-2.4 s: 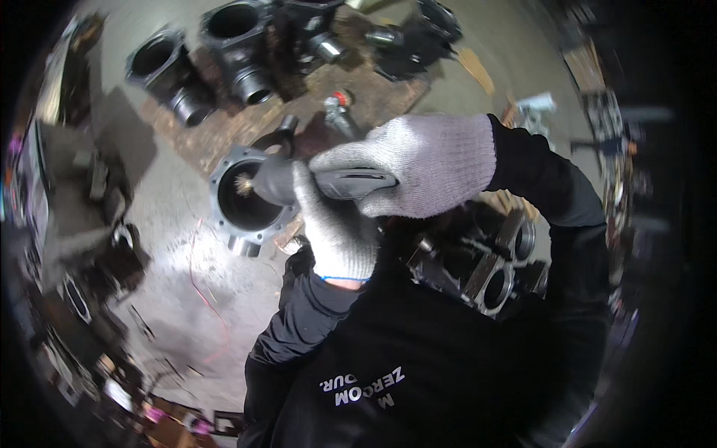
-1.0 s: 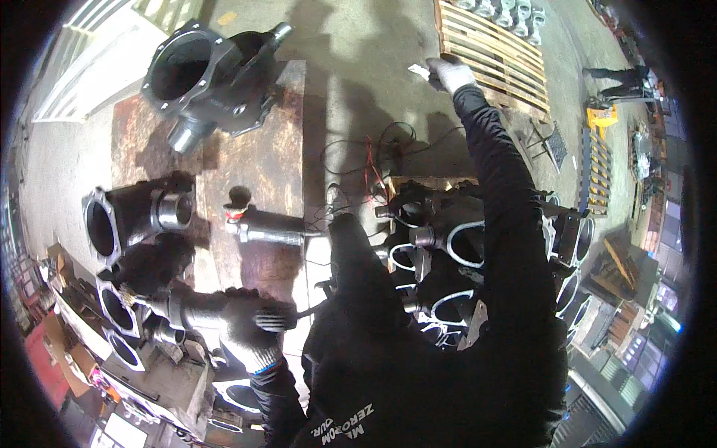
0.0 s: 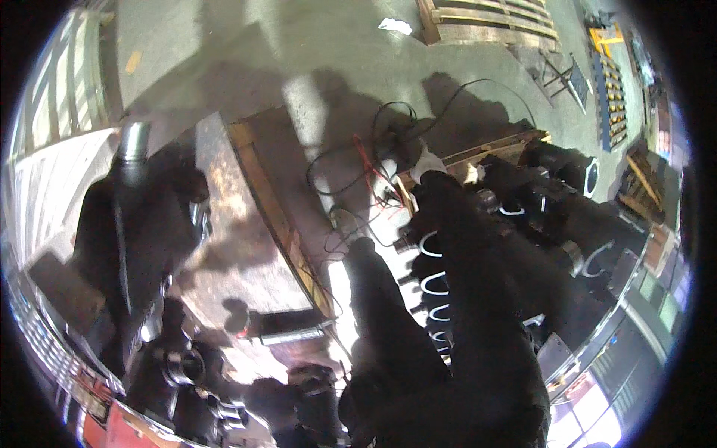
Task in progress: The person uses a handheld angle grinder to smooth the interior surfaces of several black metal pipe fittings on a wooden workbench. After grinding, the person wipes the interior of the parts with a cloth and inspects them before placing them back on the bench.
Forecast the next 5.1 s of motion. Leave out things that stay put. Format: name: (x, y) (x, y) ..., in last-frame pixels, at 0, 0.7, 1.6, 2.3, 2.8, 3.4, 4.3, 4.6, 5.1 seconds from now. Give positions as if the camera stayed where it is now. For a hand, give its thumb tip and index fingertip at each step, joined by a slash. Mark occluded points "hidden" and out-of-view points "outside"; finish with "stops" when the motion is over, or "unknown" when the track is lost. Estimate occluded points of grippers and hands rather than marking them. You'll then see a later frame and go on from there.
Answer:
black extension cord with socket: (392, 137) (398, 137) (382, 133) (371, 135) (368, 127) (369, 125) (371, 134) (371, 143) hidden
left hand: (271, 372)/(271, 380) (212, 238)/(211, 247) (199, 226)/(196, 233) (193, 219)/(189, 224) (189, 217)/(184, 220) (188, 217)/(182, 219) (185, 217)/(178, 216) (186, 221)/(179, 219) (214, 356)/(205, 350)
right hand: (414, 168)/(424, 139) (395, 139)/(420, 141) (373, 137)/(401, 141) (361, 143)/(386, 137) (355, 129)/(387, 132) (358, 131)/(379, 119) (363, 142)/(377, 130) (365, 161)/(384, 150) (351, 178)/(376, 169)

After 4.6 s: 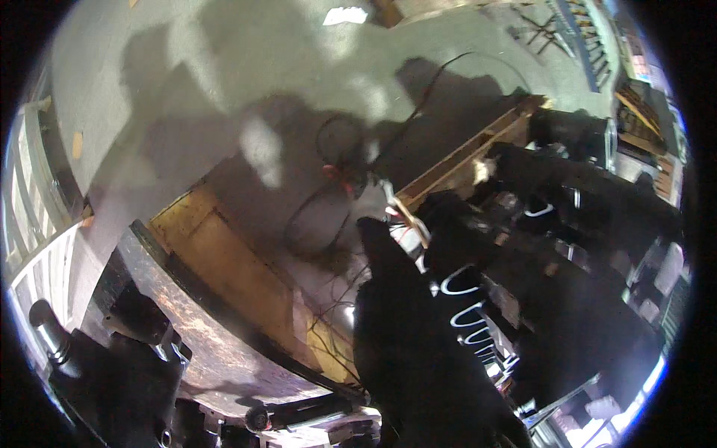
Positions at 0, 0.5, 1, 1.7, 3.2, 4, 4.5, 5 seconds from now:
left hand: (164, 338)/(156, 336) outside outside outside outside outside stops
right hand: (352, 191)/(371, 171) (337, 240)/(367, 219) outside outside outside outside stops

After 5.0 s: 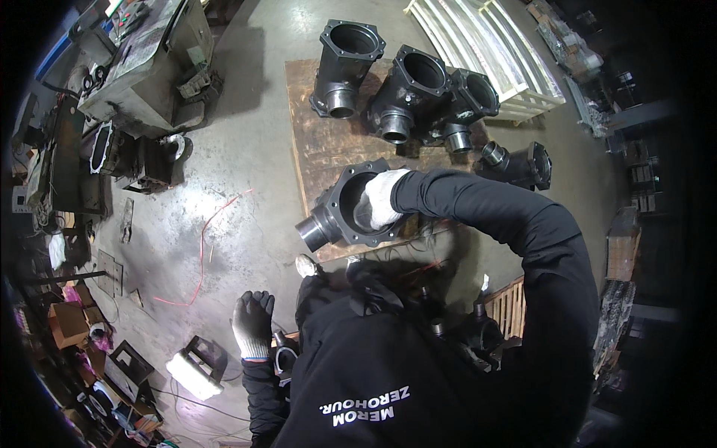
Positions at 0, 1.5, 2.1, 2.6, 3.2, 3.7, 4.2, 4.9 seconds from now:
black straight grinder with wire brush tip: (365, 211) (361, 207) (359, 210) (362, 209) (365, 208) (375, 202) stops
right hand: (377, 227)/(371, 207) (371, 220)/(368, 199) (365, 220)/(365, 198) (368, 219)/(369, 197) (366, 215)/(368, 198) (373, 201)/(379, 201) (379, 195)/(381, 195) (375, 191)/(380, 194)

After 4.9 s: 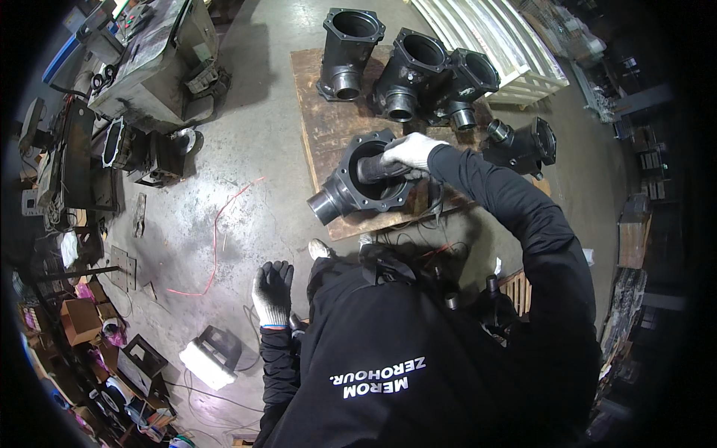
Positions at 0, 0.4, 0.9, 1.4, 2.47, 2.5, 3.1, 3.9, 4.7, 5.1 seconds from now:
black straight grinder with wire brush tip: (385, 167) (393, 164) (392, 169) (394, 166) (398, 160) (398, 159) (404, 155) (392, 156) (380, 171) (394, 166)
left hand: (257, 272)/(269, 265) (256, 271)/(268, 264) (254, 271)/(265, 265) (254, 271)/(265, 264) (399, 161)/(413, 158) (400, 160)/(413, 156) (411, 156)/(424, 152) unknown
right hand: (382, 158)/(387, 163) (392, 151)/(401, 163) (388, 156)/(392, 164) (395, 155)/(400, 165) (400, 160)/(404, 151) (401, 159)/(406, 150) (411, 156)/(410, 142) (402, 155)/(401, 135) (393, 170)/(393, 148) (395, 174)/(396, 149)

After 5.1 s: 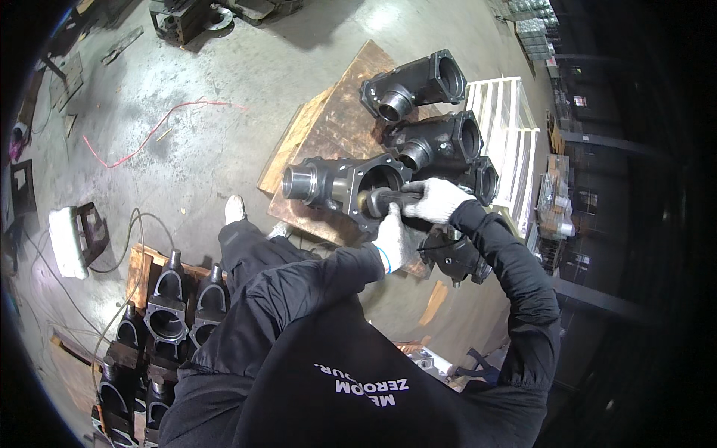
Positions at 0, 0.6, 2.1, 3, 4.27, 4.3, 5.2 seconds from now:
black straight grinder with wire brush tip: (397, 203) (390, 203) (451, 262) (418, 264) (413, 245) (416, 242) (408, 226)
black metal flanged pipe fitting: (354, 188) (354, 188) (354, 188) (360, 192) (348, 200) (347, 199) (309, 171)
left hand: (399, 201)/(426, 209) (389, 201)/(416, 206) (466, 284)/(462, 283) (349, 199)/(329, 170) (323, 194)/(323, 165) (320, 193)/(316, 163) (272, 158)/(270, 133)
right hand: (402, 211)/(408, 191) (397, 212)/(402, 193) (458, 311)/(474, 283) (416, 279)/(404, 274) (416, 258)/(405, 250) (418, 255)/(407, 246) (418, 222)/(404, 217)

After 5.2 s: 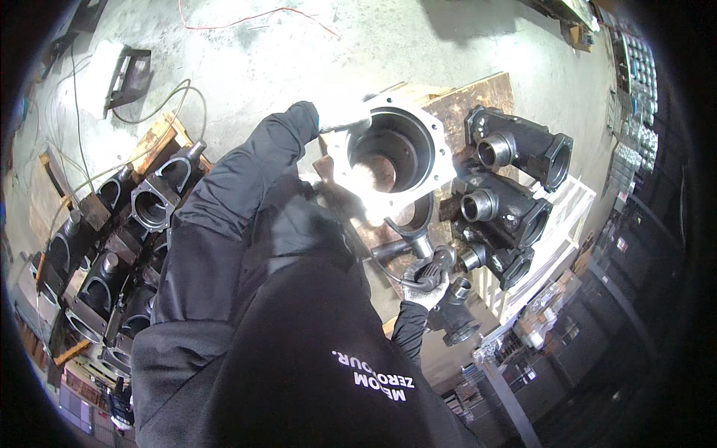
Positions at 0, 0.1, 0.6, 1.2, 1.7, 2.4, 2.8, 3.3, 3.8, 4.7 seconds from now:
black straight grinder with wire brush tip: (435, 267) (435, 266) (436, 252) (432, 258) (366, 272) (321, 254) (311, 250) (309, 221) (308, 183) (287, 265)
black metal flanged pipe fitting: (390, 162) (389, 164) (364, 147) (387, 164) (414, 200) (383, 212) (394, 227) (373, 254) (391, 223) (401, 215)
left hand: (364, 125)/(376, 98) (361, 125)/(375, 99) (351, 62)/(349, 74) (382, 92)/(379, 93) (441, 169)/(449, 161) (427, 198)/(439, 199) (437, 227)/(445, 223) (411, 266)/(415, 269) (425, 244)/(418, 255) (409, 147)/(403, 139)
right hand: (446, 270)/(437, 256) (446, 268)/(437, 256) (448, 259)/(438, 239) (445, 262)/(435, 245) (374, 282)/(371, 267) (321, 267)/(327, 252) (315, 265)/(321, 252) (291, 232)/(298, 220) (305, 200)/(307, 192) (284, 265)/(286, 254)

